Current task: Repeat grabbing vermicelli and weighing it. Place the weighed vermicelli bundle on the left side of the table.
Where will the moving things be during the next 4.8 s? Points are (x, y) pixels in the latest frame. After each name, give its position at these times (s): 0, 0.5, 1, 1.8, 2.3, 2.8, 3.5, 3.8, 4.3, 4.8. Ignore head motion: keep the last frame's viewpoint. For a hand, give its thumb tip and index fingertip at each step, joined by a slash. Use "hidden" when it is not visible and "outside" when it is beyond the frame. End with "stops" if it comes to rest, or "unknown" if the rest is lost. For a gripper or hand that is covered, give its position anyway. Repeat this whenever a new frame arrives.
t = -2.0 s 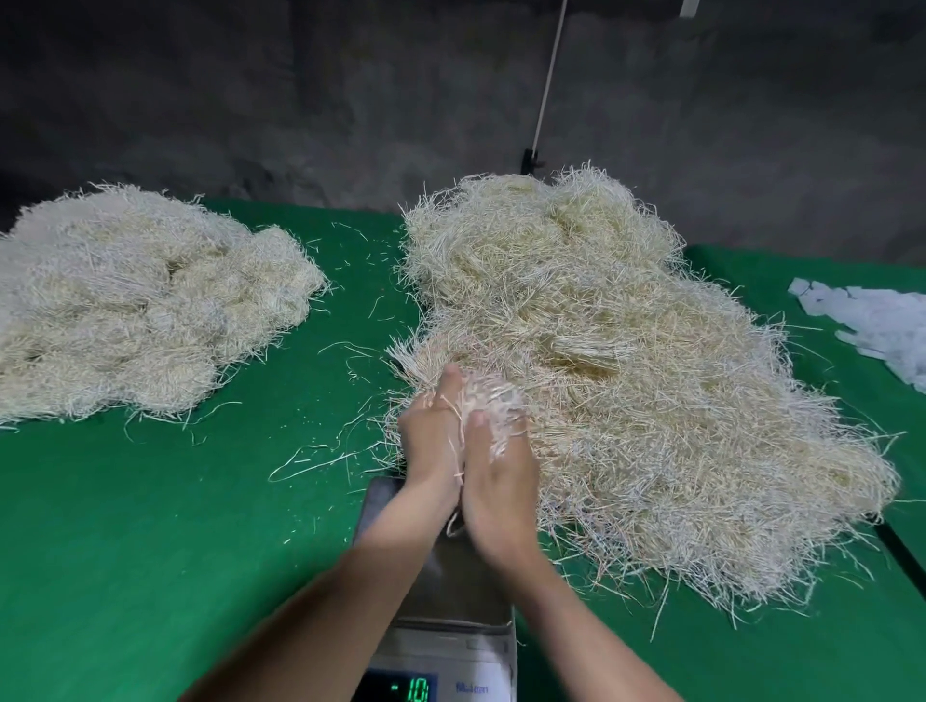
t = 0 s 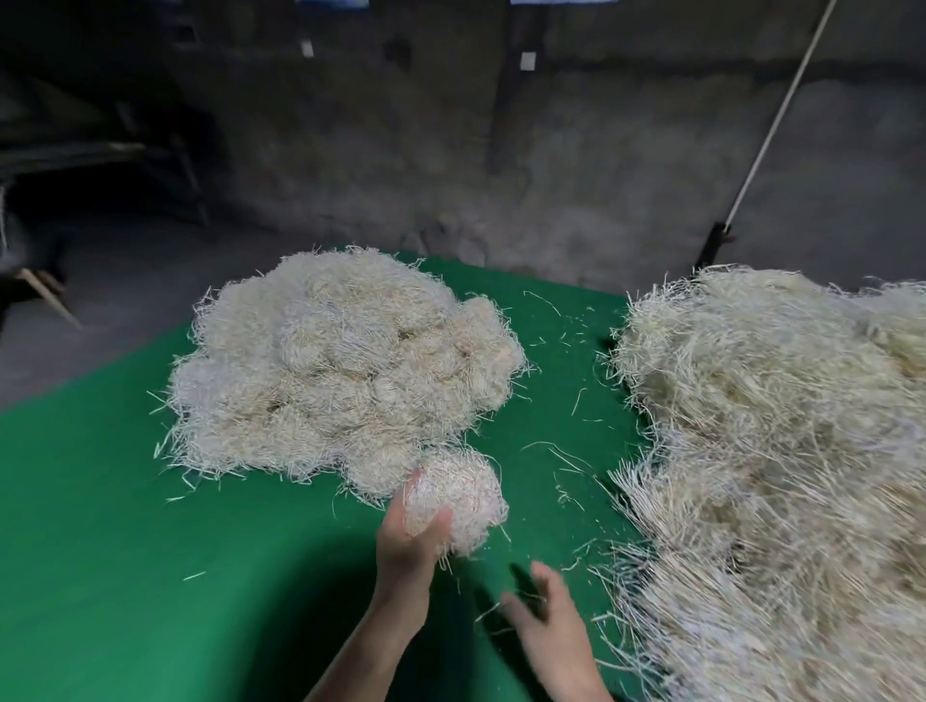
pale vermicelli bundle: (454, 498) hidden hidden (461, 455) stops
pale vermicelli bundle: hidden hidden hidden hidden outside outside outside outside outside (924, 472)

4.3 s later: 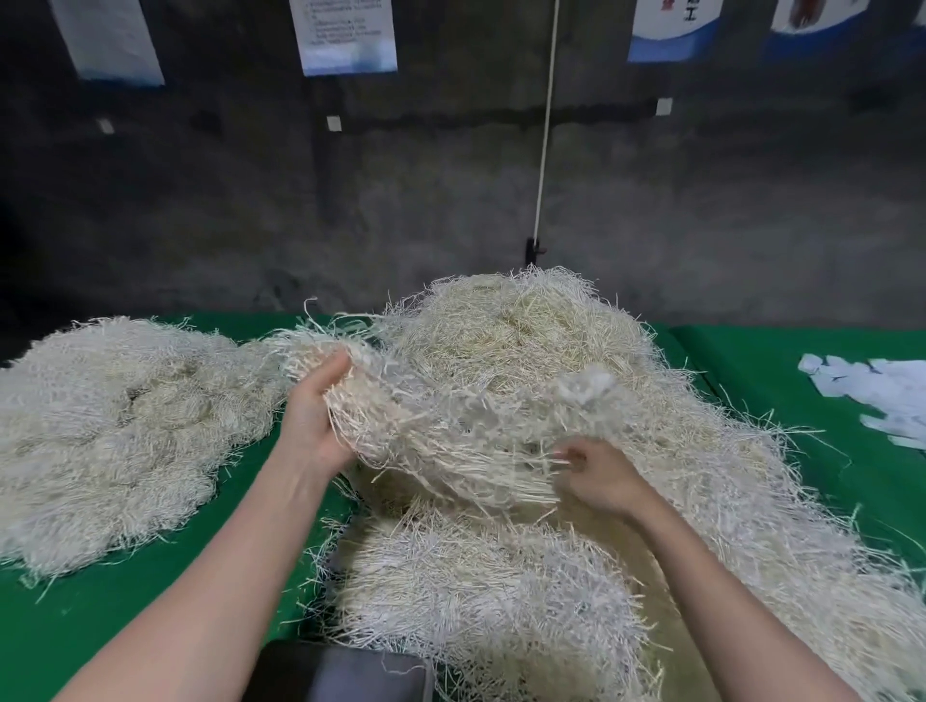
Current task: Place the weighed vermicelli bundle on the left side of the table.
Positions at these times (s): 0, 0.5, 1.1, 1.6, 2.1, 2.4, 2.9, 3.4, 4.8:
pale vermicelli bundle: (405, 417) (357, 397) (426, 428) (439, 401) (386, 400) (382, 406) (445, 504) (426, 458) (394, 439)
left hand: (359, 356)/(377, 353) (323, 333)/(351, 337) (400, 439)/(399, 401) (442, 364)/(449, 358) (369, 351)/(366, 347) (365, 353)/(374, 349) (465, 545)/(461, 470) (444, 403)/(438, 396) (406, 373)/(402, 363)
right hand: (560, 481)/(539, 457) (514, 462)/(513, 456) (551, 433)/(543, 440) (479, 436)/(468, 437) (556, 503)/(548, 477) (506, 402)/(501, 375) (519, 432)/(510, 411) (552, 481)/(553, 474) (536, 494)/(523, 454)

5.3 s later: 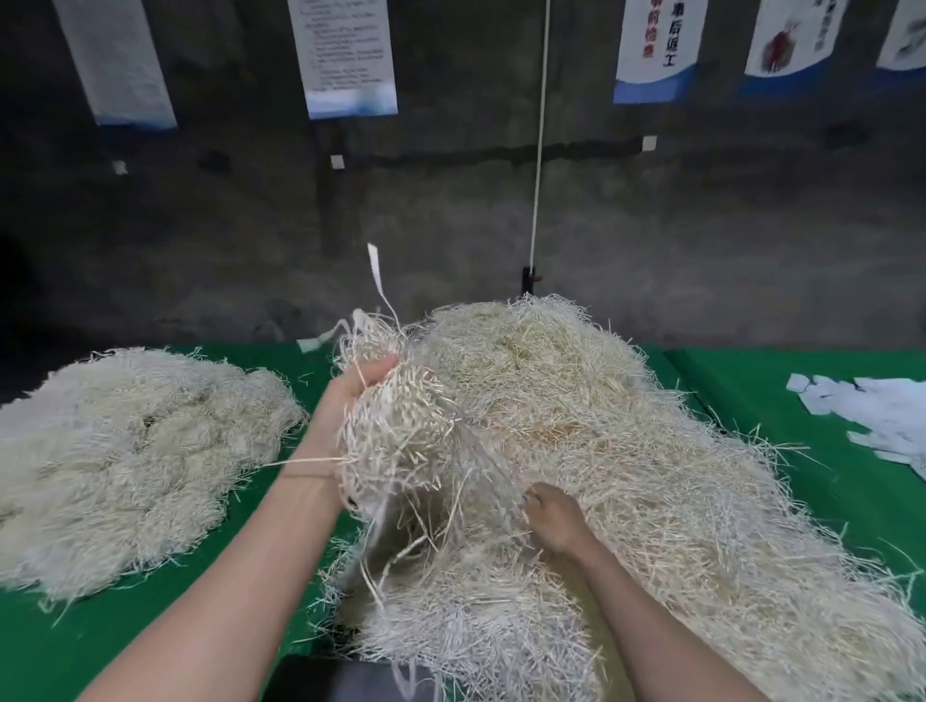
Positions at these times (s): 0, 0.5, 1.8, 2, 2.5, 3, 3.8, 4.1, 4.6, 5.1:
pale vermicelli bundle: (396, 427) (423, 431) (412, 404) (417, 441) (320, 546) (243, 556) (339, 698) outside outside outside
left hand: (394, 363)/(404, 367) (431, 373)/(449, 369) (411, 378)/(431, 380) (407, 402)/(409, 402) (316, 510)/(341, 481) (183, 515)/(184, 506) (298, 665)/(310, 583) (303, 694)/(321, 649) (287, 685)/(323, 630) outside/(326, 637)
right hand: (528, 496)/(523, 507) (455, 482)/(466, 364) (548, 528)/(552, 527) (489, 412)/(496, 340) (288, 488)/(324, 447) (249, 544)/(302, 465) outside/(387, 668) outside/(384, 651) outside/(364, 682) outside/(393, 666)

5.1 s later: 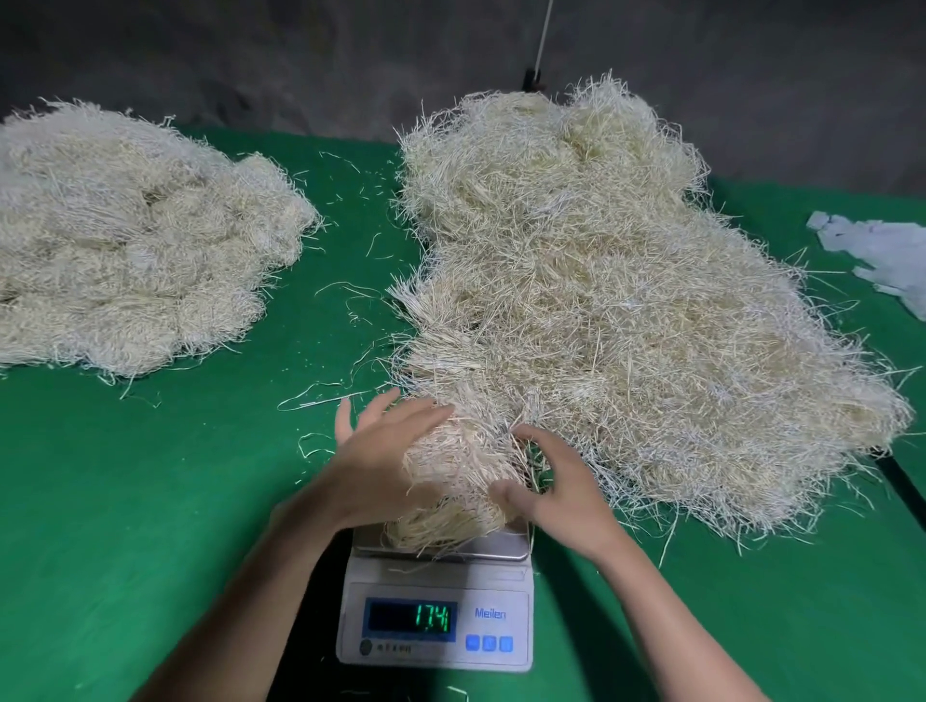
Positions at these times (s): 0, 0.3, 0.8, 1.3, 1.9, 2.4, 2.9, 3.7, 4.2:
pale vermicelli bundle: (451, 482) (446, 479) (445, 483) (445, 483) (445, 483) (432, 469) (483, 368) (510, 317) (498, 348)
left hand: (453, 479)/(451, 396) (405, 472)/(397, 396) (346, 419)/(364, 344) (367, 397)/(381, 373) (370, 395)/(368, 362) (407, 435)/(412, 416) (467, 317)/(493, 336) (464, 271)/(507, 293) (455, 279)/(501, 321)
right hand: (492, 478)/(508, 420) (505, 476)/(501, 435) (501, 448)/(513, 375) (541, 418)/(531, 381) (524, 422)/(534, 373) (438, 494)/(439, 414) (473, 255)/(518, 193) (539, 271)/(526, 271) (510, 299)/(499, 337)

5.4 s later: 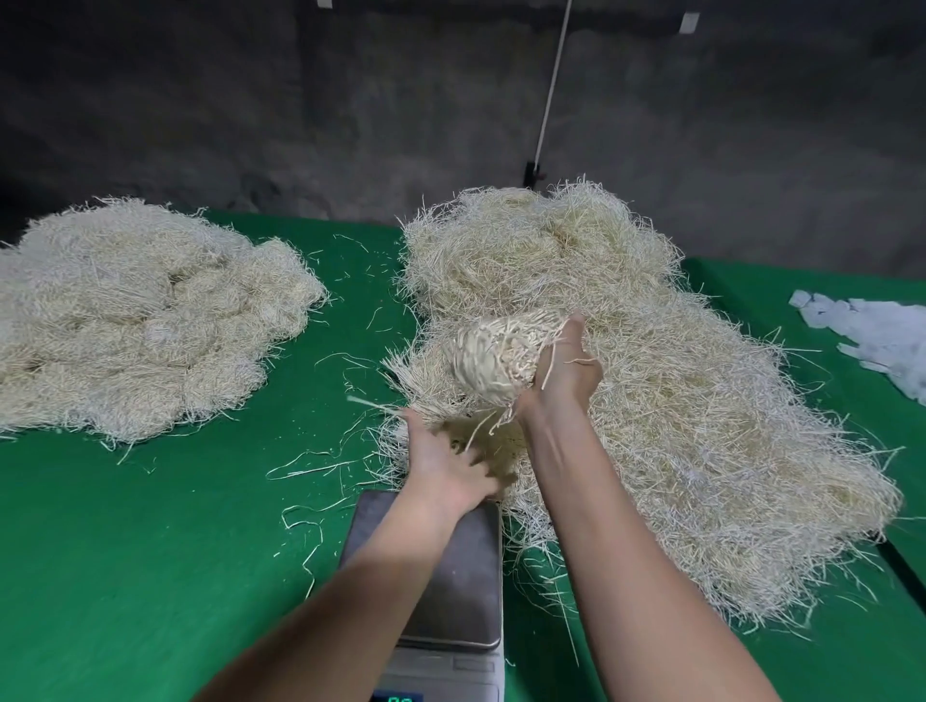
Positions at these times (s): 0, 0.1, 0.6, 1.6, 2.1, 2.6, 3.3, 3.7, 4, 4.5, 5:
pale vermicelli bundle: (502, 362) (507, 369) (467, 433) (507, 405) (471, 418) (493, 448) (476, 470) (475, 422) (472, 427) (474, 466) (417, 434)
left hand: (410, 397)/(474, 414) (420, 374)/(498, 383) (449, 358)/(470, 386) (493, 369)/(489, 392) (451, 367)/(468, 394) (495, 370)/(494, 382) (487, 367)/(479, 377) (453, 355)/(485, 381) (437, 369)/(461, 408) (455, 397)/(468, 433) (401, 423)/(378, 390)
right hand: (572, 311)/(551, 346) (553, 305)/(528, 342) (477, 365)/(472, 402) (536, 360)/(524, 377) (480, 397)/(477, 403) (493, 365)/(478, 364) (481, 361)/(505, 319) (477, 390)/(475, 398) (497, 406)/(471, 425) (505, 426)/(494, 443) (461, 382)/(454, 391)

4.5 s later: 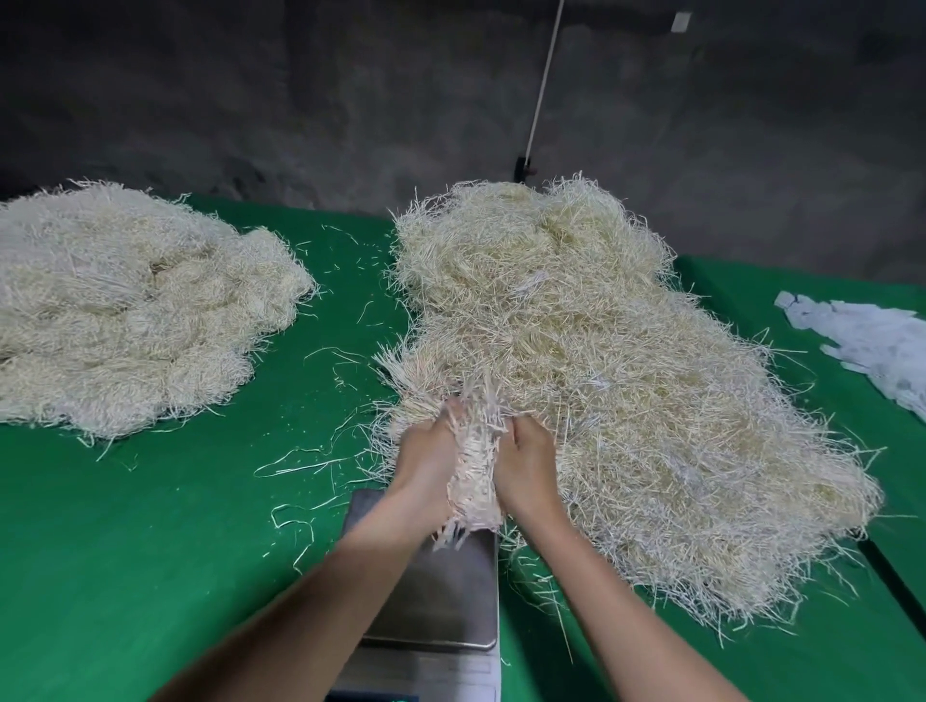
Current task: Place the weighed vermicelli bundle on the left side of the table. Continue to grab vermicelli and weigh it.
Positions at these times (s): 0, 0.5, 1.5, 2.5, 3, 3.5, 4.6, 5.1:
pale vermicelli bundle: (473, 466) (416, 434) (1, 401) (0, 413) hidden hidden hidden hidden
pale vermicelli bundle: hidden hidden hidden hidden hidden (597, 354) (532, 292) (550, 282)
left hand: (454, 396)/(467, 432) (402, 423)/(376, 388) (8, 405)/outside (61, 413)/(50, 395) (385, 422)/(398, 418) (525, 416)/(541, 403) (549, 247)/(533, 235) (644, 215)/(598, 194)
right hand: (504, 425)/(494, 442) (461, 380)/(452, 389) (222, 491)/(228, 473) (246, 450)/(243, 430) (544, 447)/(558, 406) (580, 399)/(580, 349) (605, 386)/(619, 357) (576, 359)/(567, 336)

